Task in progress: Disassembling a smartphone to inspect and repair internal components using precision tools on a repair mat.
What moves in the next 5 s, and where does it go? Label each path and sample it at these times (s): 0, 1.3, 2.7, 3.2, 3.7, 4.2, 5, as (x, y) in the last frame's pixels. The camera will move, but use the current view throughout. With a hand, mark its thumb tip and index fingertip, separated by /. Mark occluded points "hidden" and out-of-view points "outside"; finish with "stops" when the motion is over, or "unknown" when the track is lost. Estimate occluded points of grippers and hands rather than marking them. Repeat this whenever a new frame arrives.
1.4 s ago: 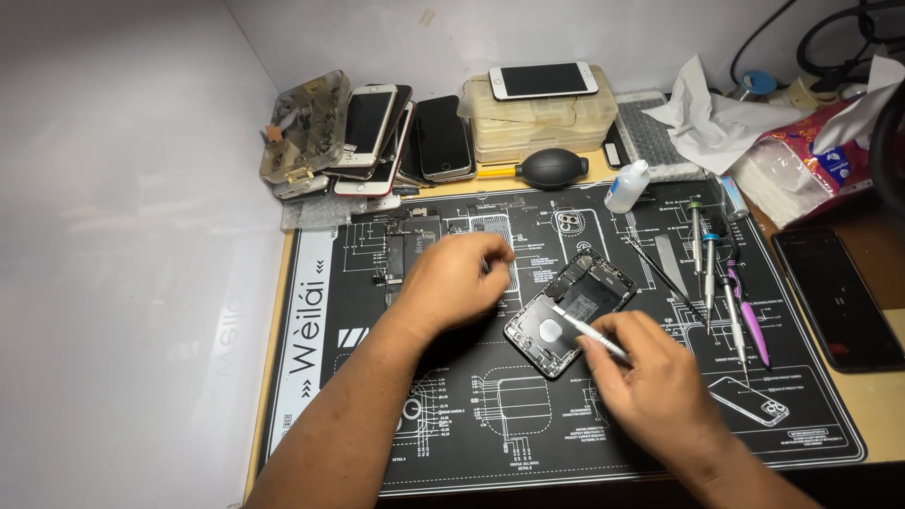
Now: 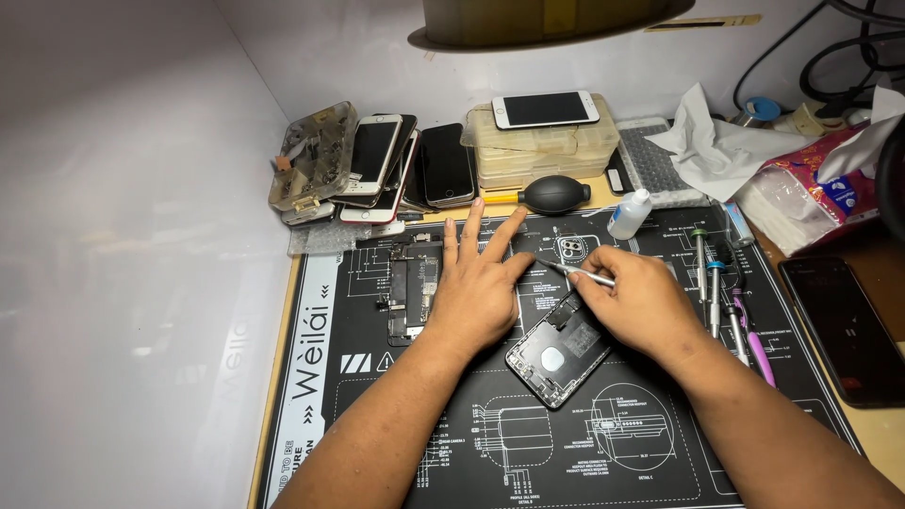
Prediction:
silver screwdriver with red cap: (588, 276) (564, 380) (562, 381) (563, 381) (567, 383) (609, 277) (580, 281)
left hand: (500, 278)/(530, 263) (505, 375)/(529, 328) (506, 374)/(529, 333) (507, 376)/(531, 333) (508, 374)/(531, 331) (507, 277)/(516, 260) (512, 275)/(531, 272)
right hand: (579, 278)/(586, 277) (564, 389)/(566, 378) (558, 391)/(571, 378) (558, 390)/(568, 374) (565, 390)/(567, 379) (600, 278)/(608, 271) (577, 285)/(584, 278)

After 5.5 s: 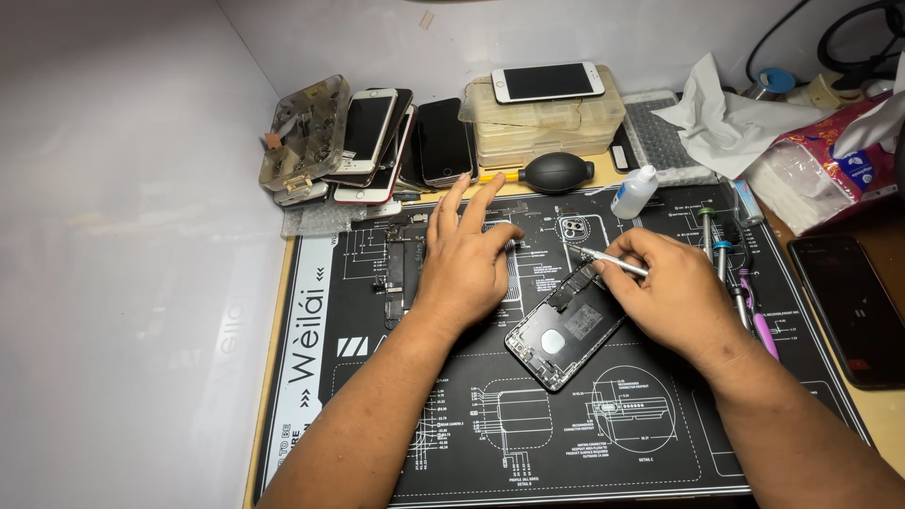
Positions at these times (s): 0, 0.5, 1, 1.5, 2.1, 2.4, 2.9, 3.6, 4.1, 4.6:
opened phone housing: (566, 329) (566, 329) (581, 317) (558, 333) (561, 335) (565, 334) (559, 336) stops
silver screwdriver with red cap: (617, 263) (628, 259) (668, 253) (611, 248) stops
black tweezers: (669, 288) (669, 288) (669, 288) (669, 288) (653, 255) (610, 265) (585, 281) stops
left hand: (498, 248)/(517, 241) (497, 293)/(492, 301) (569, 383)/(534, 318) (501, 376)/(529, 293) (495, 376)/(517, 283) (495, 366)/(519, 271) (492, 365)/(514, 274) (493, 366)/(514, 278) stops
right hand: (605, 265)/(609, 260) (614, 264)/(622, 264) (676, 260)/(670, 254) (662, 266)/(666, 272) (647, 241)/(635, 225) (599, 270)/(589, 258) (569, 294)/(560, 287) stops

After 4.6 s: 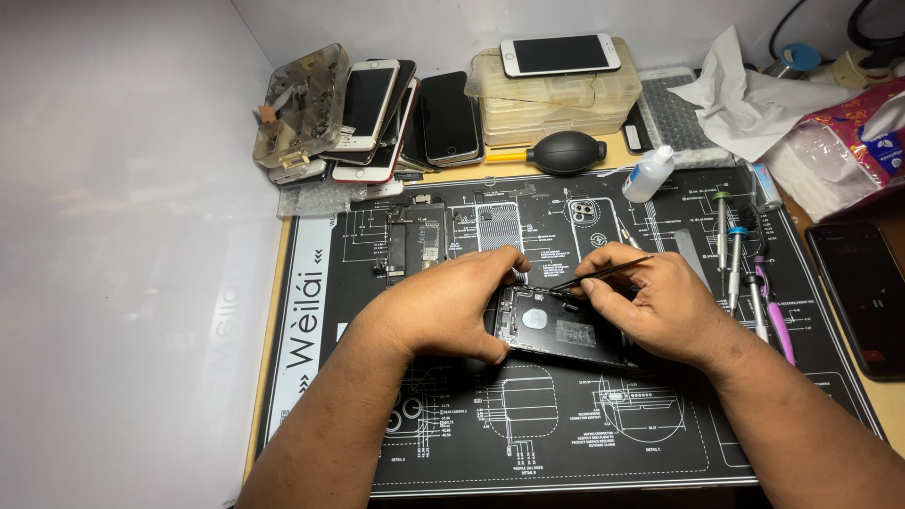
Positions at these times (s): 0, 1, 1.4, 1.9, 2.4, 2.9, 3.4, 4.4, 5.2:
black tweezers: (601, 273) (598, 269) (599, 270) (595, 267) (600, 267) (599, 268) (599, 270) (594, 282) (581, 300)
left hand: (497, 355)/(519, 269) (497, 356)/(518, 268) (499, 355)/(520, 266) (499, 356)/(519, 264) (498, 355)/(519, 267) (509, 352)/(516, 293) (529, 294)/(535, 282) (517, 283)/(513, 282) (511, 290)/(500, 290)
right hand: (586, 281)/(576, 276) (586, 281)/(574, 277) (585, 277)/(573, 275) (583, 277)/(572, 275) (587, 276)/(575, 274) (585, 277)/(574, 275) (586, 279)/(574, 276) (576, 289)/(569, 279) (566, 304)/(555, 294)

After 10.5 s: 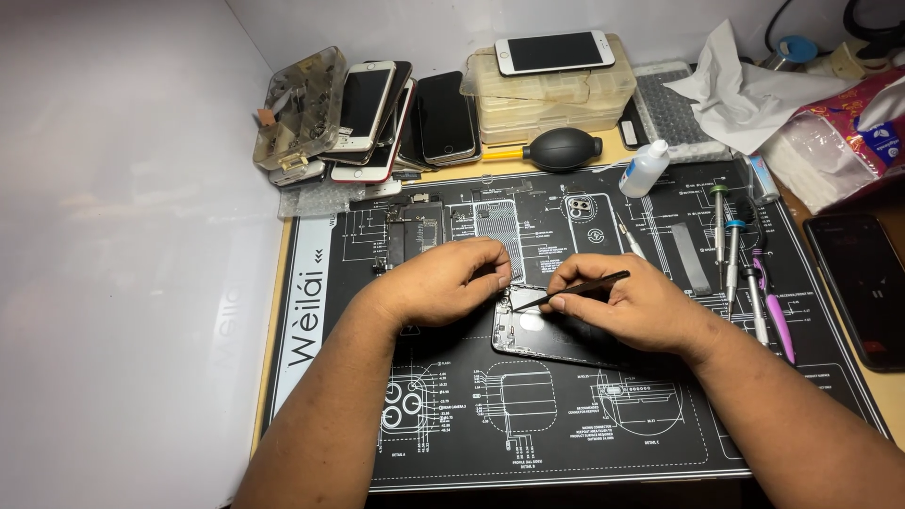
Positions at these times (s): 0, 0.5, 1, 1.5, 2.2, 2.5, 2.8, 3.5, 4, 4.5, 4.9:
opened phone housing: (559, 331) (559, 330) (558, 331) (558, 330) (558, 332) (558, 331) (558, 330) (559, 330) (559, 329) (560, 328) (577, 328)
black tweezers: (573, 290) (572, 288) (571, 288) (572, 287) (571, 292) (571, 291) (571, 291) (573, 291) (580, 290) (588, 287) (688, 246)
left hand: (504, 281)/(494, 286) (505, 279)/(495, 285) (506, 280)/(498, 284) (492, 361)/(498, 286) (497, 361)/(507, 282) (497, 361)/(506, 284) (496, 361)/(507, 284) (496, 362)/(506, 284) (494, 361)/(507, 284) (499, 366)/(505, 283) (500, 362)/(514, 282)
right hand: (552, 304)/(549, 300) (547, 300)/(545, 299) (548, 301)/(547, 298) (549, 299)/(549, 294) (548, 301)/(542, 300) (548, 301)/(540, 301) (549, 298)/(539, 297) (549, 301)/(540, 299) (551, 300)/(542, 298) (559, 297)/(552, 294) (659, 238)/(632, 242)

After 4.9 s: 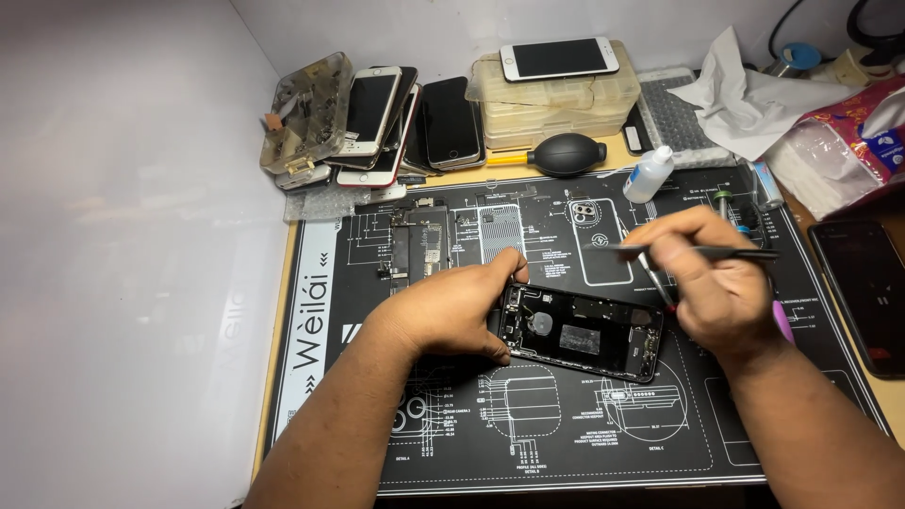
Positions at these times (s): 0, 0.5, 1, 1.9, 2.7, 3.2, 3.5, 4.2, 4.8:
opened phone housing: (581, 332) (581, 333) (589, 340) (542, 309) (535, 347) stops
silver screwdriver with red cap: (651, 274) (651, 274) (651, 274) (651, 274) (651, 274) (651, 274) (634, 255) (579, 360) (571, 349)
black tweezers: (693, 252) (636, 283) (637, 299) (643, 241) (610, 266) (618, 300) stops
left hand: (505, 367)/(518, 286) (503, 351)/(531, 285) (503, 349)/(538, 251) (520, 276)/(545, 258) (520, 312)/(513, 308) (516, 302)/(506, 313) (512, 312)/(507, 313) (497, 312)/(518, 307) (502, 314)/(531, 302)
right hand: (664, 244)/(636, 247) (619, 285)/(590, 265) (602, 305)/(598, 314) (617, 243)/(628, 272) (613, 283)/(598, 256) (623, 277)/(637, 249) (647, 273)/(660, 273) (582, 368)/(578, 347) (574, 357)/(571, 340)

